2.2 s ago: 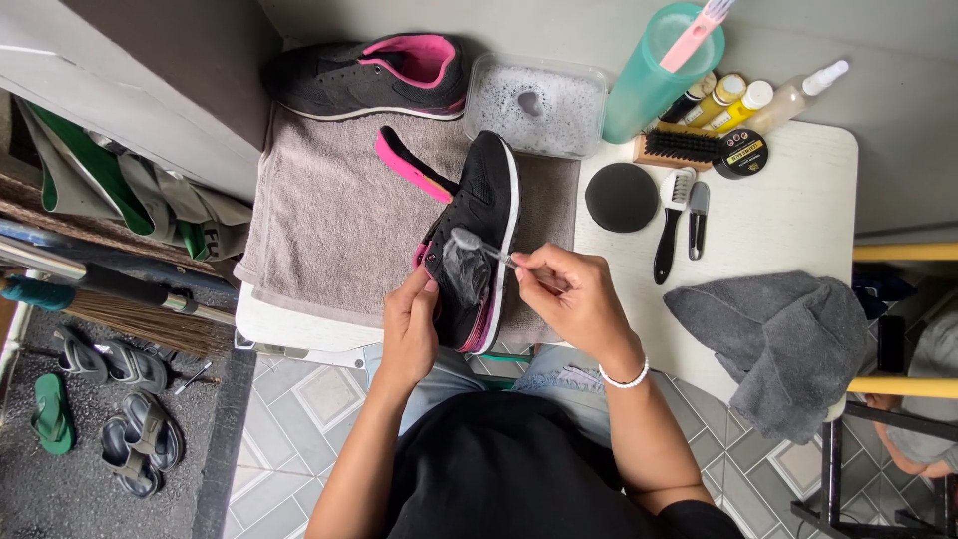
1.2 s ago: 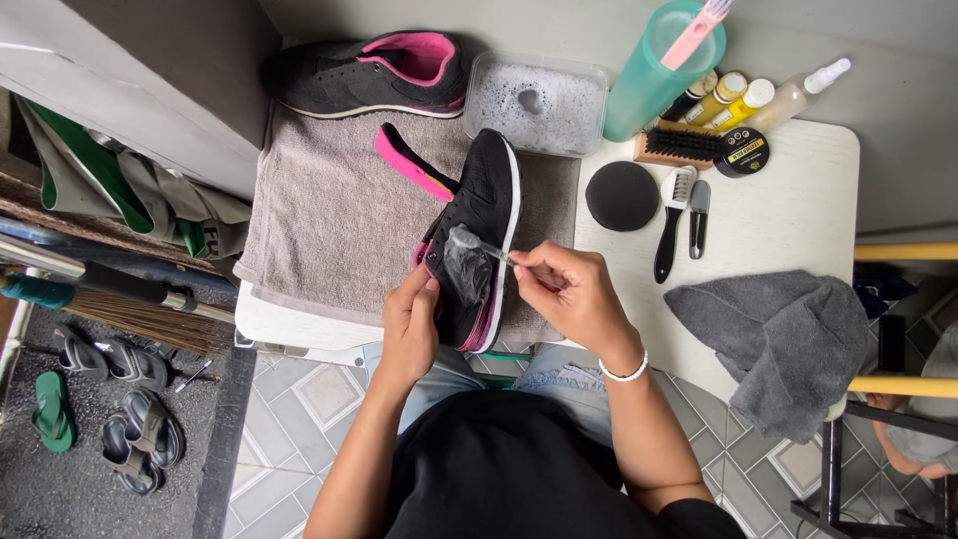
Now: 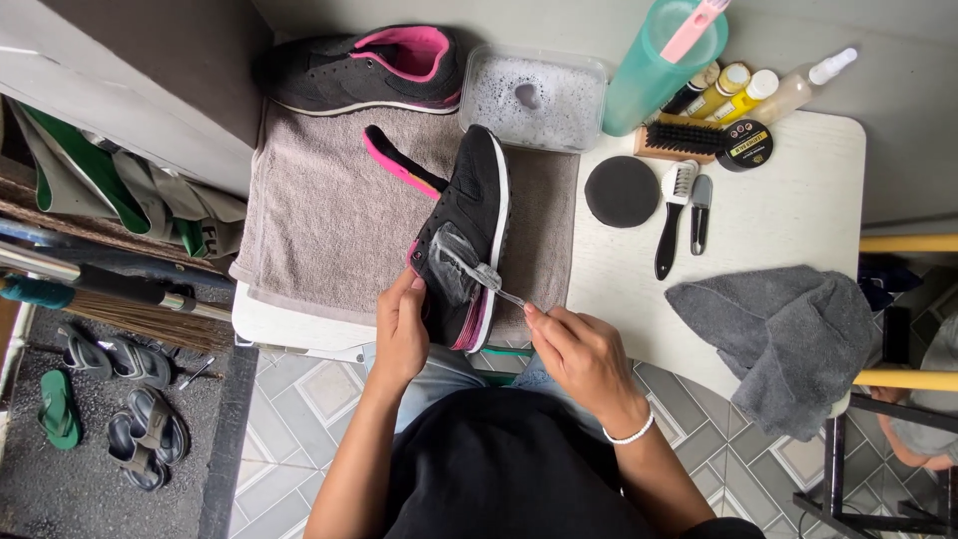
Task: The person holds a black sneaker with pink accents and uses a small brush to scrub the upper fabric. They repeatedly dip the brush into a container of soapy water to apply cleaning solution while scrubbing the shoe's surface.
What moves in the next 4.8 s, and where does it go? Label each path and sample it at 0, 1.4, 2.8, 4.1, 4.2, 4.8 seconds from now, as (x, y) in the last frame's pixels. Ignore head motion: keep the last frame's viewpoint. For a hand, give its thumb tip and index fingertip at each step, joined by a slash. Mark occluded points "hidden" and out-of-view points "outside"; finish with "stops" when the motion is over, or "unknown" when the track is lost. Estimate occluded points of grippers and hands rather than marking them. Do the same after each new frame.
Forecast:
gray toothbrush: (515, 299) (513, 295) (505, 302) (505, 264) (511, 256) (513, 279)
left hand: (416, 282)/(447, 280) (418, 286)/(447, 285) (416, 287)/(443, 287) (428, 287)/(449, 301) (429, 288)/(449, 305) (448, 297)/(467, 302)
right hand: (535, 318)/(527, 322) (532, 312)/(522, 312) (517, 317)/(514, 315) (527, 277)/(514, 266) (534, 272)/(526, 257) (543, 298)/(526, 281)

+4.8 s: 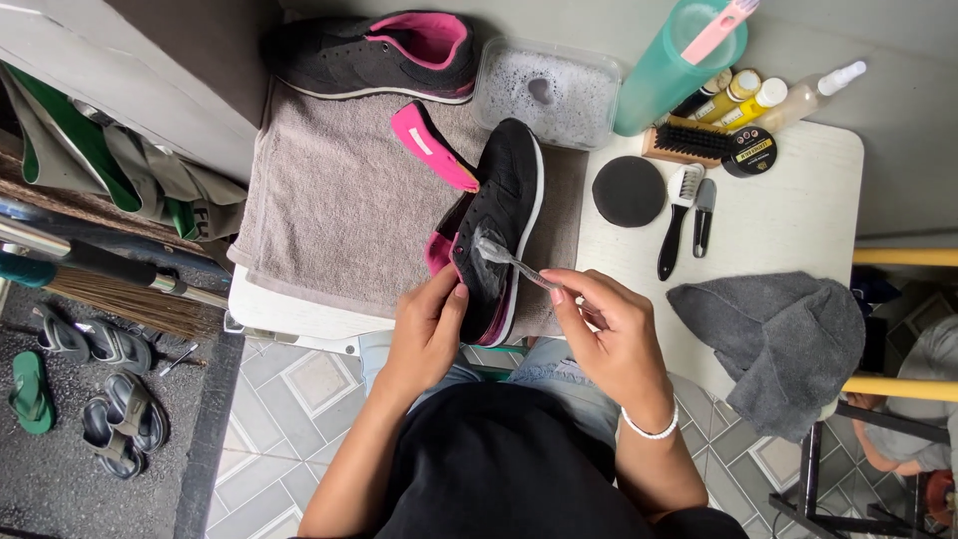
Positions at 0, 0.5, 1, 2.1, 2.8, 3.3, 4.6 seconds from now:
gray toothbrush: (528, 273) (530, 289) (529, 285) (524, 288) (518, 293) (519, 282) (528, 271)
left hand: (458, 289)/(476, 294) (471, 290)/(488, 290) (470, 290)/(484, 299) (467, 288)/(478, 308) (468, 288)/(478, 310) (463, 287)/(467, 316) (444, 286)/(457, 312)
right hand: (558, 292)/(541, 275) (560, 303)/(542, 292) (561, 300)/(540, 291) (559, 302)/(540, 298) (553, 303)/(533, 301) (552, 294)/(533, 287) (547, 287)/(537, 273)

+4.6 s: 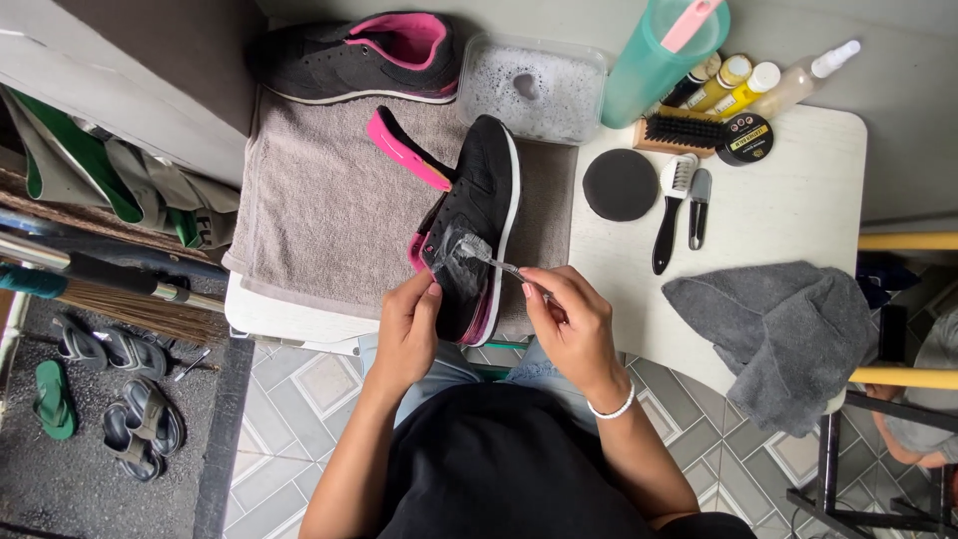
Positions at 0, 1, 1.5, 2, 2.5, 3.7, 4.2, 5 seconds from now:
gray toothbrush: (510, 269) (536, 290) (523, 304) (503, 310) (503, 301) (474, 262) (485, 248) (485, 261)
left hand: (430, 287)/(444, 313) (421, 286)/(437, 311) (420, 287)/(436, 312) (424, 280)/(442, 286) (423, 282)/(442, 275) (423, 286)/(439, 296) stops
right hand: (530, 285)/(519, 272) (551, 303)/(547, 303) (540, 323)/(537, 321) (519, 328)/(512, 325) (527, 318)/(521, 322) (498, 272)/(498, 280) (506, 259)/(510, 272) (506, 273)/(513, 282)

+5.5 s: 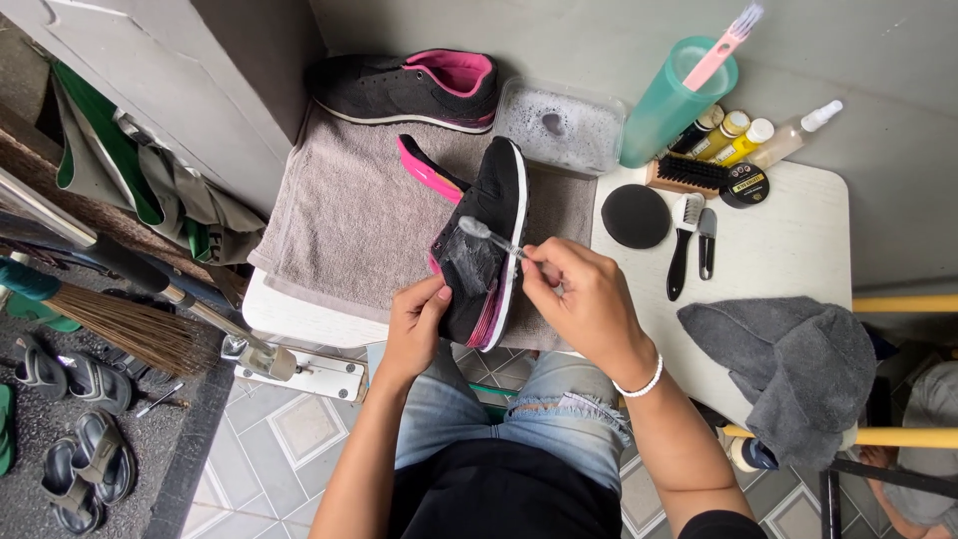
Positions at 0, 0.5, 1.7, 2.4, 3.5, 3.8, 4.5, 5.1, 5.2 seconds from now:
gray toothbrush: (510, 249) (518, 258) (523, 282) (530, 289) (515, 255) (529, 285) (527, 284) (500, 251) (488, 263)
right hand: (526, 261)/(530, 268) (539, 274)/(536, 280) (539, 300)/(536, 295) (549, 302)/(544, 301) (532, 271)/(529, 268) (551, 306)/(544, 305) (546, 304)/(546, 306) (513, 261)/(514, 270) (507, 274)/(511, 284)

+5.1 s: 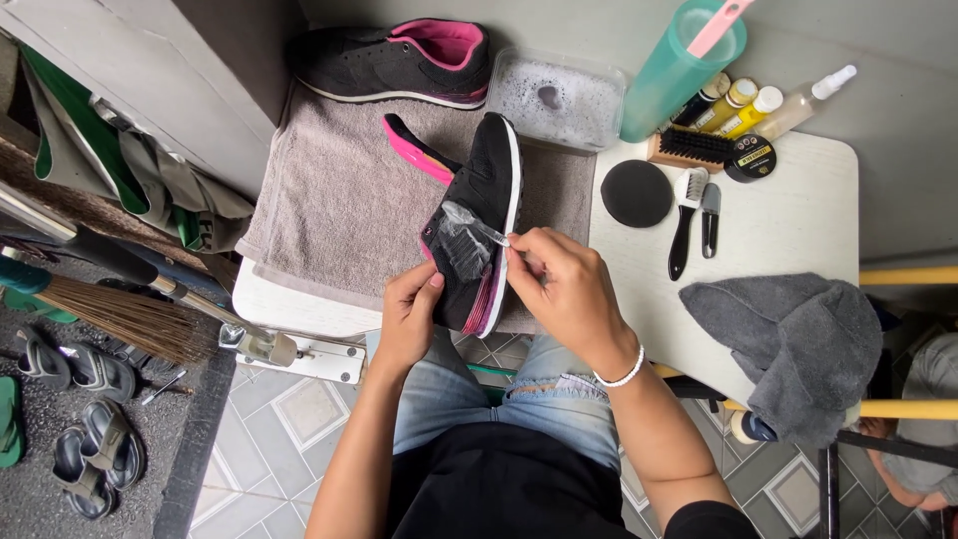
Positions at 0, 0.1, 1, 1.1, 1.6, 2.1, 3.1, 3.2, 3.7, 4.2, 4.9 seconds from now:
gray toothbrush: (495, 237) (483, 250) (517, 271) (509, 283) (525, 273) (502, 282) (523, 269) (527, 267) (507, 255) (520, 243) (523, 275)
left hand: (435, 278)/(449, 295) (436, 276)/(448, 296) (434, 277)/(449, 293) (434, 277)/(449, 293) (433, 277)/(445, 296) (434, 278)/(451, 290) (435, 275)/(441, 301) (437, 274)/(441, 300) (433, 277)/(450, 289) (432, 278)/(451, 288) (434, 279)/(454, 271)
right hand: (510, 247)/(511, 256) (504, 260)/(508, 271) (537, 287)/(534, 288) (528, 299)/(526, 300) (545, 290)/(541, 296) (521, 295)/(523, 301) (541, 287)/(541, 293) (545, 287)/(548, 291) (524, 273)/(523, 279) (544, 262)/(542, 263) (547, 290)/(549, 301)

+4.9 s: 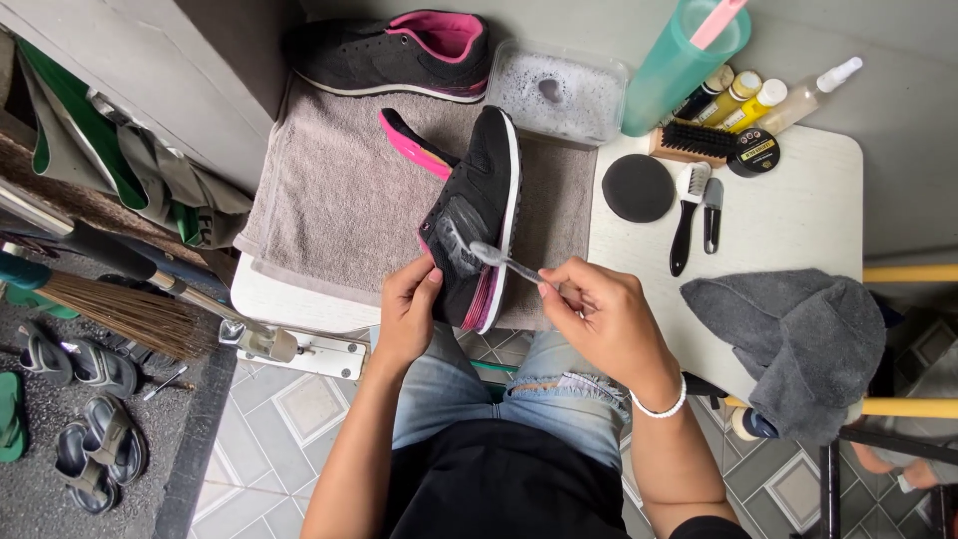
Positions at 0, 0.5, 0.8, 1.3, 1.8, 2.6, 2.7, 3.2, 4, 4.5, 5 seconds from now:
gray toothbrush: (522, 271) (486, 254) (507, 242) (518, 261) (505, 293) (596, 166) (596, 172) (566, 156) (564, 191) (550, 197) (507, 233)
left hand: (433, 274)/(453, 266) (432, 273)/(451, 275) (433, 273)/(449, 284) (433, 272)/(449, 285) (433, 272)/(454, 273) (430, 275)/(453, 274) (432, 275)/(454, 272) (433, 275)/(454, 277) (432, 276)/(453, 271) (430, 275)/(450, 265) (437, 269)/(453, 237)
right hand: (546, 286)/(549, 297) (506, 267)/(509, 284) (525, 261)/(526, 272) (539, 279)/(536, 291) (521, 310)/(520, 322) (604, 209)/(600, 194) (604, 220)/(600, 201) (587, 174)/(573, 179) (576, 215)/(572, 213) (567, 202)/(549, 204) (536, 251)/(521, 233)

